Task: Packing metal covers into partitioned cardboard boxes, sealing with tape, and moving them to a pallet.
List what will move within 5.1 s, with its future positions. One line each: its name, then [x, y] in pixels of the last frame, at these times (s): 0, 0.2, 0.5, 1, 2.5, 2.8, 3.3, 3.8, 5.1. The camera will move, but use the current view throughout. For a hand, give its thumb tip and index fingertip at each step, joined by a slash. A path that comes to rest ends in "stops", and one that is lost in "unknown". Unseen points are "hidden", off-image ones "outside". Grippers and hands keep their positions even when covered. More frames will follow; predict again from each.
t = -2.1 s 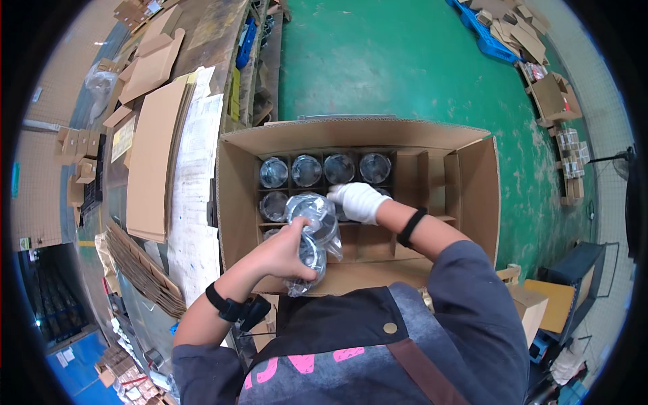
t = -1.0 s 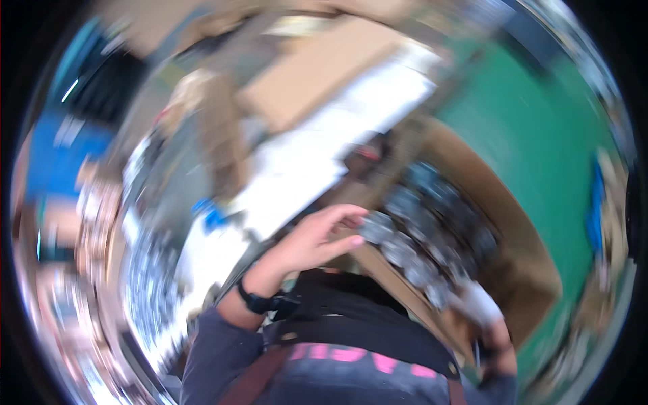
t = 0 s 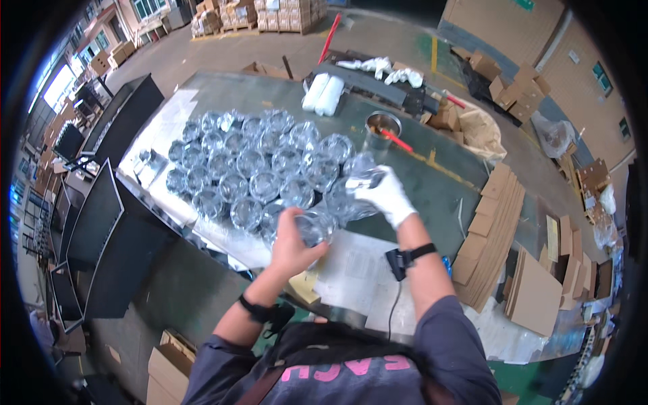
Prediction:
plastic-wrapped metal cover: [312, 229] [254, 275] [302, 298] [314, 270] outside outside outside hidden hidden
plastic-wrapped metal cover: [362, 182] [386, 237] [347, 256] [395, 314] outside outside outside stops
plastic-wrapped metal cover: hidden [320, 222] [320, 222] [407, 287] outside outside stops
left hand: [320, 245]/[297, 209] [248, 291]/[258, 254] [301, 305]/[297, 269] [318, 289]/[320, 262] outside outside outside [459, 367]/[458, 354] [264, 306]/[271, 301]
right hand: [359, 195]/[377, 169] [380, 253]/[387, 217] [340, 268]/[333, 233] [391, 324]/[408, 301] outside outside outside outside [358, 241]/[358, 245]

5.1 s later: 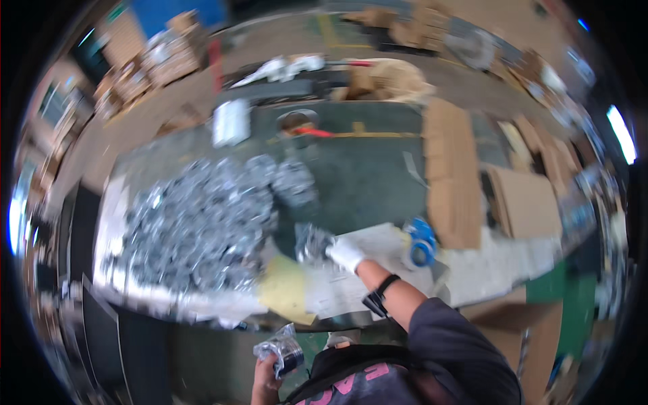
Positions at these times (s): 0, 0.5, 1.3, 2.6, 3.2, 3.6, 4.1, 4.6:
partitioned cardboard box: [514, 339] [514, 339] [514, 339] [514, 339] [498, 367] [494, 360] [510, 364] [510, 364]
plastic-wrapped metal cover: [280, 351] [408, 316] [476, 398] [488, 403] [488, 403] [488, 403] [488, 403] hidden
plastic-wrapped metal cover: [316, 246] [546, 388] outside outside outside outside outside hidden
flat cardboard sheet: [526, 202] [526, 202] [526, 202] [526, 202] [526, 202] [526, 202] [533, 211] [564, 376]
left hand: [273, 351]/[279, 343] [414, 310]/[418, 303] [482, 400]/[487, 394] [527, 380]/[527, 372] [517, 325]/[518, 319] [515, 274]/[513, 263] [504, 234]/[509, 221] [563, 332]/[567, 342]
right hand: [330, 251]/[332, 253] [538, 394]/[538, 391] outside outside outside outside outside outside

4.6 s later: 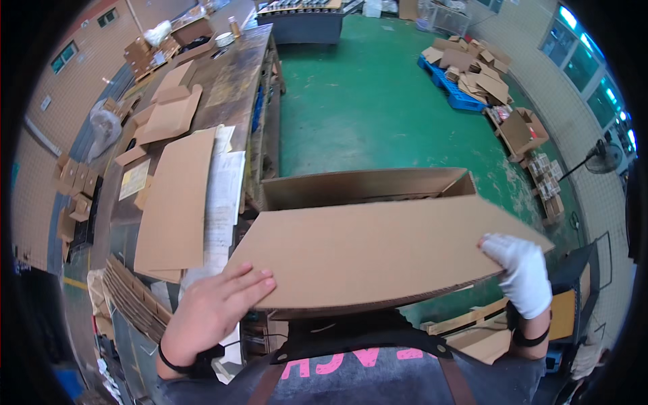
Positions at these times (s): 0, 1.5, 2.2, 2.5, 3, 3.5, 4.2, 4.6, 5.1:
partitioned cardboard box: [367, 192] [378, 231] [345, 247] [340, 252] [333, 251] [353, 252] stops
flat cardboard sheet: [375, 253] [373, 240] hidden hidden hidden hidden hidden hidden hidden
blue tape dispenser: [192, 381] [192, 381] [192, 381] [192, 381] [192, 384] [340, 220] [374, 226] [385, 246] [382, 247]
left hand: [240, 304]/[269, 281] [340, 293]/[337, 271] [348, 254]/[345, 235] [330, 253]/[322, 238] [203, 379]/[204, 386] [353, 239]/[345, 237] [317, 250]/[295, 235] [357, 245]/[360, 246] [364, 242]/[367, 246]
right hand: [494, 256]/[485, 241] [434, 240]/[427, 237] [374, 255]/[378, 225] [343, 228]/[346, 208] [343, 227]/[345, 206] [355, 217]/[348, 216] [386, 234]/[379, 212] [400, 248]/[391, 232] [402, 251]/[392, 232]

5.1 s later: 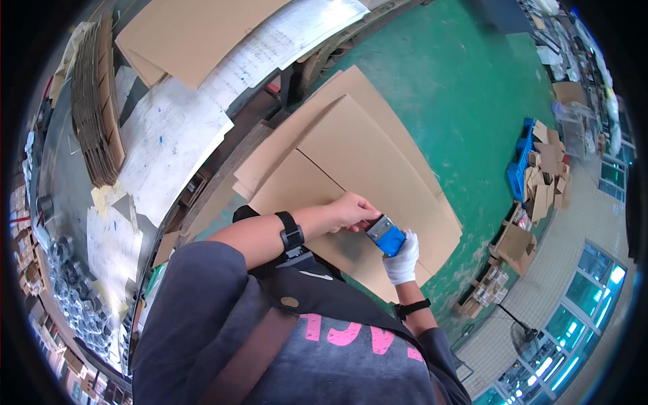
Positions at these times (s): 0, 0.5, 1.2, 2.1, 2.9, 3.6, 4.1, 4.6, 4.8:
partitioned cardboard box: [349, 197] [349, 197] [361, 199] [357, 207] [344, 196] [369, 186] stops
blue tape dispenser: [387, 236] [332, 178] [328, 177] [438, 279] [408, 252] [345, 198] [158, 139] stops
left hand: [377, 213]/[375, 218] [282, 122]/[281, 125] [326, 134]/[310, 129] [424, 232]/[425, 207] [409, 282]/[413, 262] [339, 228]/[330, 214] [212, 200]/[203, 186] [212, 258]/[215, 256] [211, 228]/[211, 228]
right hand: [390, 248]/[404, 231] [354, 192]/[359, 173] [342, 193]/[357, 159] [438, 283]/[438, 268] [422, 268]/[422, 268] [393, 251]/[420, 244] [335, 211]/[362, 192] [289, 186]/[306, 155] [291, 184]/[299, 159]

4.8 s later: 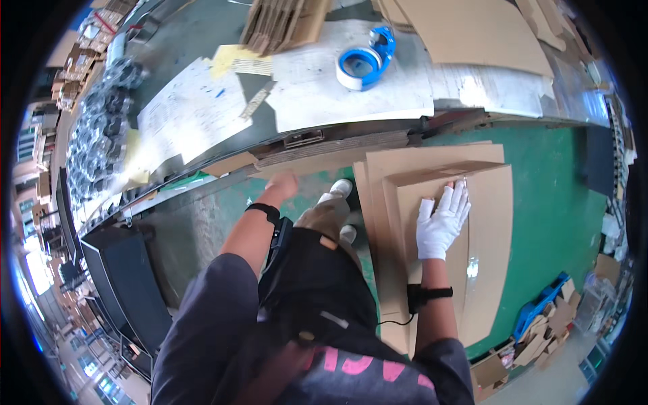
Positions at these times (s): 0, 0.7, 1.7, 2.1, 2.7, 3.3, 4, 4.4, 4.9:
stack of folded cardboard dividers: [283, 20] hidden outside outside [270, 26] stops
white marker pen: hidden hidden hidden [308, 23] [342, 33] [369, 231] [437, 158] [430, 159] [443, 223]
left hand: [295, 182]/[292, 182] [294, 133]/[290, 133] [301, 50]/[282, 17] [268, 45]/[258, 19] [325, 46]/[317, 37] [368, 240]/[355, 257] [290, 239]/[285, 255] [297, 234]/[293, 248] [361, 229]/[365, 218]
right hand: [430, 199]/[452, 184] [449, 226]/[455, 215] [442, 218]/[448, 206] [442, 221]/[447, 208] [437, 217]/[446, 206] [414, 193]/[403, 201] [421, 157]/[426, 164] [417, 159]/[424, 168] [417, 222]/[420, 213]

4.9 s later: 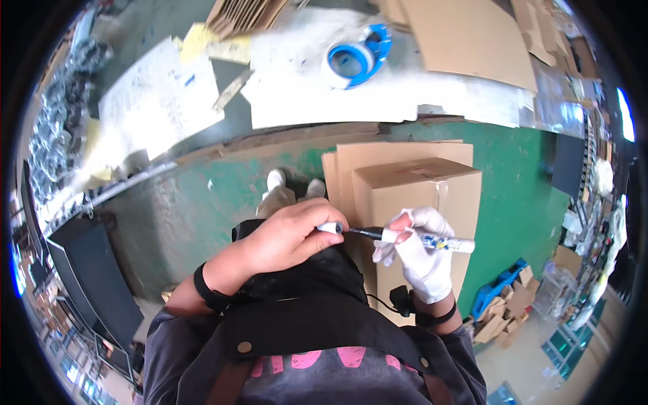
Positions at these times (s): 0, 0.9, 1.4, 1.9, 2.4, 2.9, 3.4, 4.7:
partitioned cardboard box: [420, 218] [420, 218] [420, 218] [420, 218] [404, 232] [374, 229] [349, 222] [286, 284]
white marker pen: [420, 240] [359, 220] hidden hidden hidden hidden hidden hidden
left hand: [337, 236]/[341, 225] [325, 219]/[322, 198] [342, 29]/[342, 38] [467, 149]/[469, 133] [486, 161]/[472, 135] [452, 141]/[439, 130] [440, 145]/[425, 139] [413, 246]/[402, 238]
right hand: [395, 236]/[397, 226] [451, 224]/[427, 151] [437, 267]/[438, 256] [340, 348]/[342, 344] [394, 294]/[383, 286] [370, 295]/[358, 283] [342, 286]/[336, 277] [255, 333]/[256, 322]

